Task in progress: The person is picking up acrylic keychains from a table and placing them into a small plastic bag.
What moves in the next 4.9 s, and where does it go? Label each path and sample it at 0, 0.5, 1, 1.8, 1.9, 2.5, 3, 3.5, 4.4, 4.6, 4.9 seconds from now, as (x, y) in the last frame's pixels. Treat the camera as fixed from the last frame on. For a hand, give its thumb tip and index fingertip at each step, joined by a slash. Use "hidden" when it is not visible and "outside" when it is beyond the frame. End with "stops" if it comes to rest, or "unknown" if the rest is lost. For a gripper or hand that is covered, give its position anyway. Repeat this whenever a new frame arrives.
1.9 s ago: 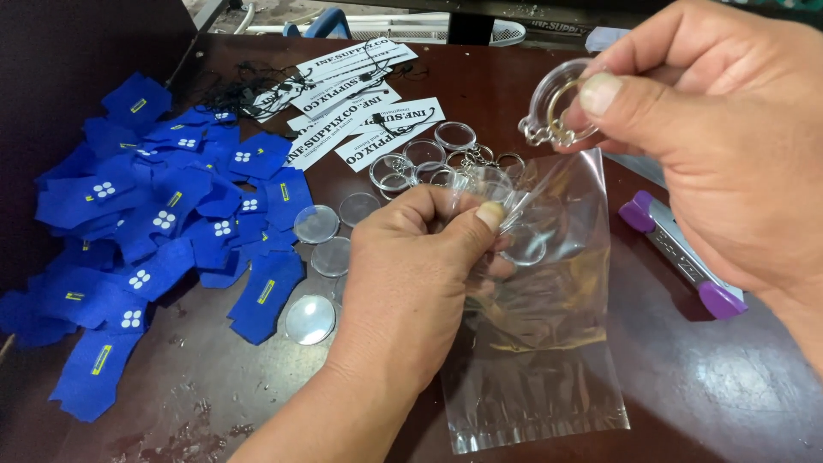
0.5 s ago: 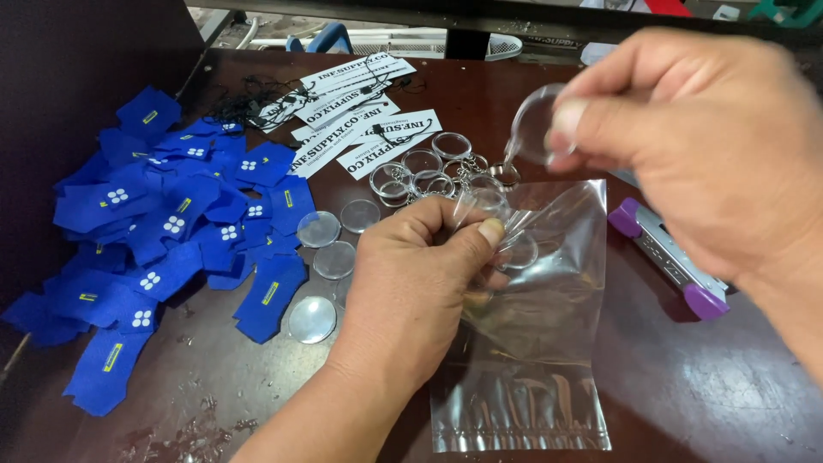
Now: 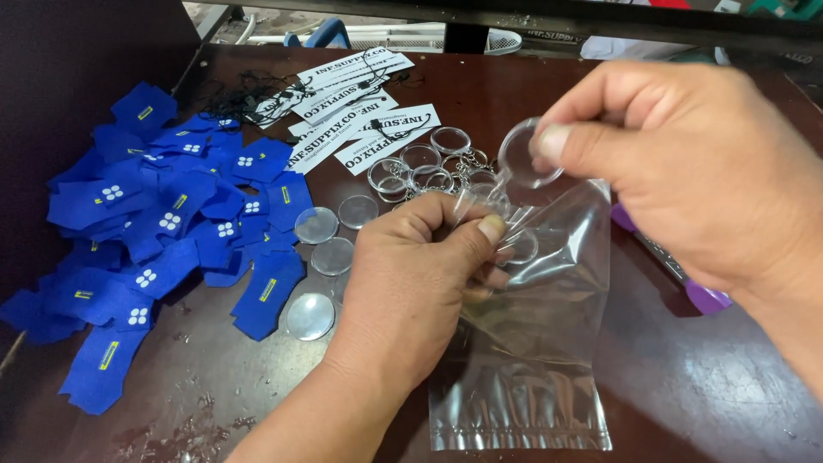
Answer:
round clear acrylic keychain with metal ring: (531, 153) (513, 206) (547, 138) (543, 162) (529, 171) (520, 187) (546, 137) (528, 173) (583, 88) (586, 102) (538, 158)
right hand: (541, 139)/(537, 141) (525, 206)/(502, 206) (548, 138)/(549, 103) (561, 154)/(538, 147) (553, 163)/(520, 161) (533, 168)/(547, 211) (565, 118)/(551, 131) (539, 167)/(533, 181) (573, 105)/(597, 88) (572, 113)/(598, 67) (539, 152)/(528, 119)

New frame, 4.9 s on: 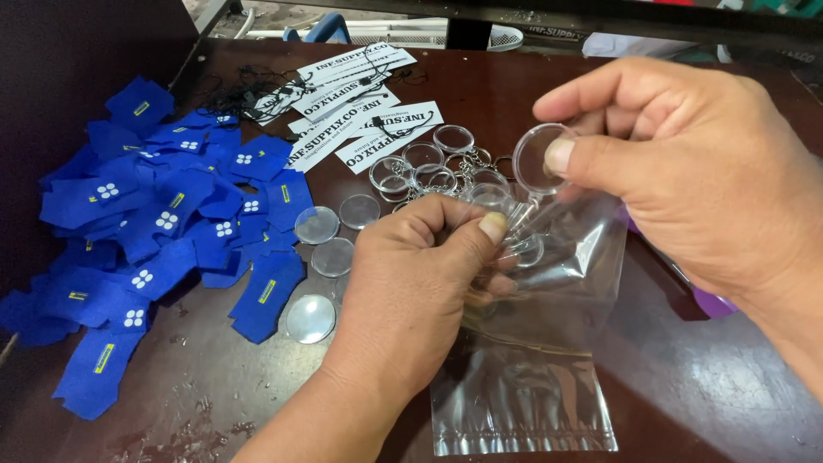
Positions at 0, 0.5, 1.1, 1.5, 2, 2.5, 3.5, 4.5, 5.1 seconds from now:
small clear plastic bag: (530, 318) (530, 321) (531, 324) (530, 321) (529, 318) (534, 299) (525, 316) (534, 315) (534, 322)
round clear acrylic keychain with metal ring: (545, 158) (560, 153) (558, 162) (561, 159) (549, 171) (575, 149) (574, 179) (591, 174) (566, 154)
left hand: (500, 217)/(499, 235) (502, 224)/(501, 240) (497, 225)/(496, 239) (494, 217)/(490, 231) (487, 214)/(481, 234) (480, 204)/(478, 225) (491, 224)/(489, 253) (493, 226)/(495, 245) (499, 233)/(499, 255)
right hand: (546, 152)/(535, 118) (561, 147)/(574, 105) (587, 141)/(561, 145) (591, 162)/(565, 148) (590, 186)/(549, 159) (627, 158)/(572, 138) (629, 313)/(591, 159) (684, 307)/(597, 165) (635, 162)/(585, 141)

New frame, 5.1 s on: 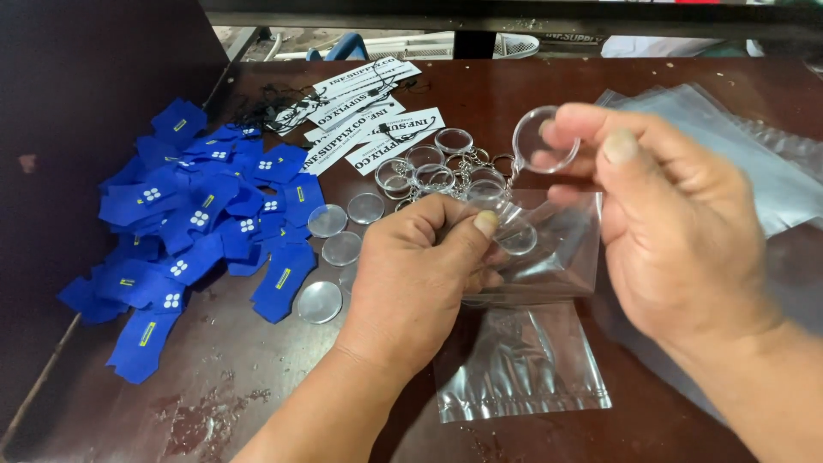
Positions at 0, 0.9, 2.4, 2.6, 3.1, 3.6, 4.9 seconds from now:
round clear acrylic keychain with metal ring: (545, 139) (527, 142) (524, 144) (526, 164) (532, 169) (511, 196) (539, 157)
right hand: (607, 142)/(563, 127) (528, 135)/(531, 117) (519, 147)/(505, 147) (523, 162)/(492, 161) (521, 156)/(500, 160) (511, 184)/(489, 194) (555, 153)/(549, 154)

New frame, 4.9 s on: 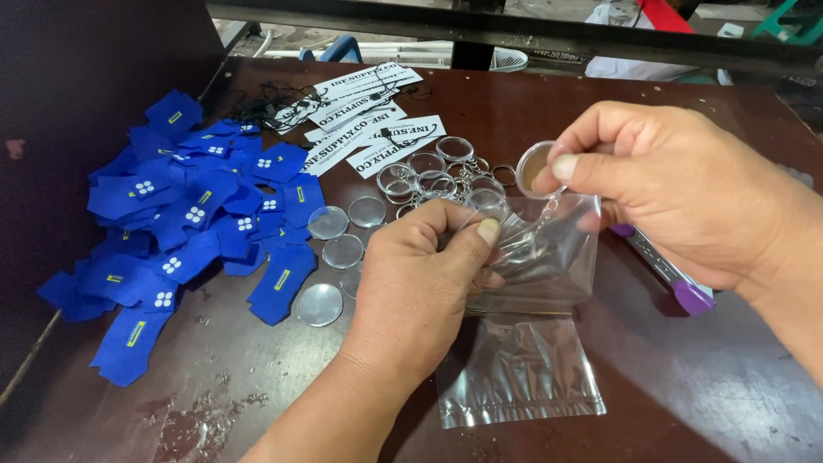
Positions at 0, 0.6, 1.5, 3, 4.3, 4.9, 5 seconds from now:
small clear plastic bag: (525, 309) (522, 308) (522, 310) (520, 313) (503, 304) (504, 308) (513, 297)
round clear acrylic keychain with metal ring: (544, 170) (568, 135) (551, 157) (519, 212) (513, 323) (512, 332) (513, 330)
left hand: (491, 225)/(496, 243) (490, 225)/(493, 244) (491, 223)/(493, 246) (490, 221)/(495, 240) (470, 203)/(484, 226) (461, 201)/(480, 224) (462, 201)/(478, 229)
right hand: (559, 166)/(554, 168) (576, 149)/(577, 137) (554, 164)/(548, 134) (537, 205)/(512, 205) (536, 192)/(526, 137) (517, 210)/(499, 191) (530, 186)/(527, 178)

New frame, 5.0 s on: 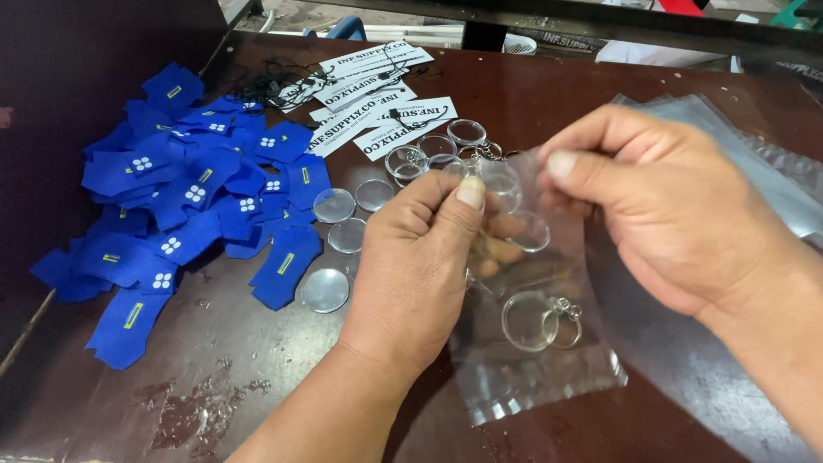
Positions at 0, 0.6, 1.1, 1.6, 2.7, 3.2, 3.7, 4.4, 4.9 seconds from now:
small clear plastic bag: (530, 286) (517, 214) (522, 178) (522, 210) (571, 202) (543, 233) (538, 220) (533, 232) (539, 243)
round clear acrylic keychain with metal ring: (530, 320) (525, 280) (516, 270) (514, 294) (531, 278) (510, 295) (516, 294) (521, 309) (521, 312)
left hand: (480, 184)/(496, 213) (537, 229)/(517, 208) (503, 209)/(511, 206) (496, 198)/(514, 210) (528, 184)/(538, 214) (505, 204)/(519, 213) (494, 191)/(511, 212) (486, 193)/(499, 208) (500, 202)/(512, 218)
right hand: (551, 170)/(549, 161) (596, 102)/(609, 95) (641, 110)/(585, 107) (568, 233)/(551, 212) (640, 199)/(575, 196) (591, 215)/(552, 197) (609, 219)/(572, 198) (578, 249)/(569, 208) (581, 241)/(576, 200)

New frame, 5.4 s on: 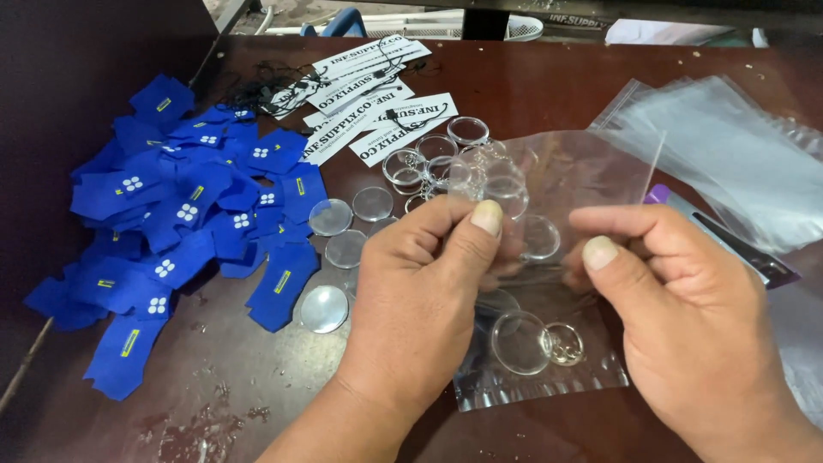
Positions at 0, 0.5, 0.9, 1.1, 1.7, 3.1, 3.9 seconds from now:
small clear plastic bag: (547, 270) (544, 285) (542, 282) (546, 289) (548, 304) (552, 363) (537, 287)
round clear acrylic keychain with metal ring: (521, 342) (525, 357) (527, 359) (528, 366) (534, 360) (546, 349) (526, 345)
left hand: (494, 209)/(514, 249) (482, 210)/(492, 231) (489, 208)/(499, 231) (498, 215)/(508, 236) (477, 230)/(486, 257) (489, 333)/(499, 313) (462, 211)/(476, 236)
right hand: (595, 248)/(573, 222) (592, 246)/(576, 223) (606, 226)/(598, 188) (592, 204)/(584, 210) (580, 138)/(580, 106) (336, 230)/(335, 215) outside/(606, 71)

